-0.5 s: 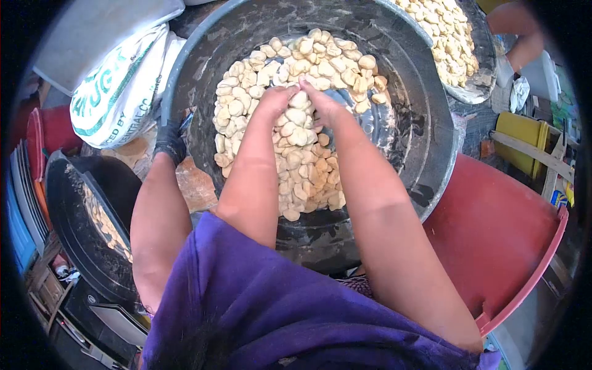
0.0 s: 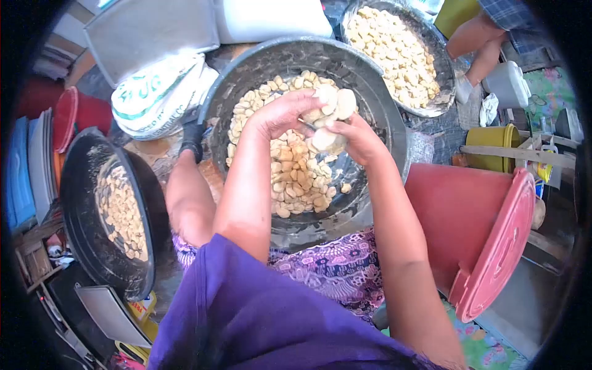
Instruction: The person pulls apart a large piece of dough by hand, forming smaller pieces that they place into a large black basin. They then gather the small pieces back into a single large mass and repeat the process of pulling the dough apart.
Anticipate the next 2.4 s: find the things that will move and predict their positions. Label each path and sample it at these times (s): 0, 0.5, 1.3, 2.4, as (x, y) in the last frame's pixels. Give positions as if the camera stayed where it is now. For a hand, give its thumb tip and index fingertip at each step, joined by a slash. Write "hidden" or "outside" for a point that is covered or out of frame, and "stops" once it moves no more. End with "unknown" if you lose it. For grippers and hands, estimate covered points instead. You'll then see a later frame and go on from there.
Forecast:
handful of pale dough: (330, 114) (305, 148) (289, 126) (294, 131)
left hand: (323, 101)/(329, 99) (310, 140)/(316, 148) (273, 116)/(280, 117) (291, 126)/(298, 123)
right hand: (326, 125)/(321, 108) (309, 163)/(315, 135) (347, 112)/(335, 104) (285, 137)/(294, 108)

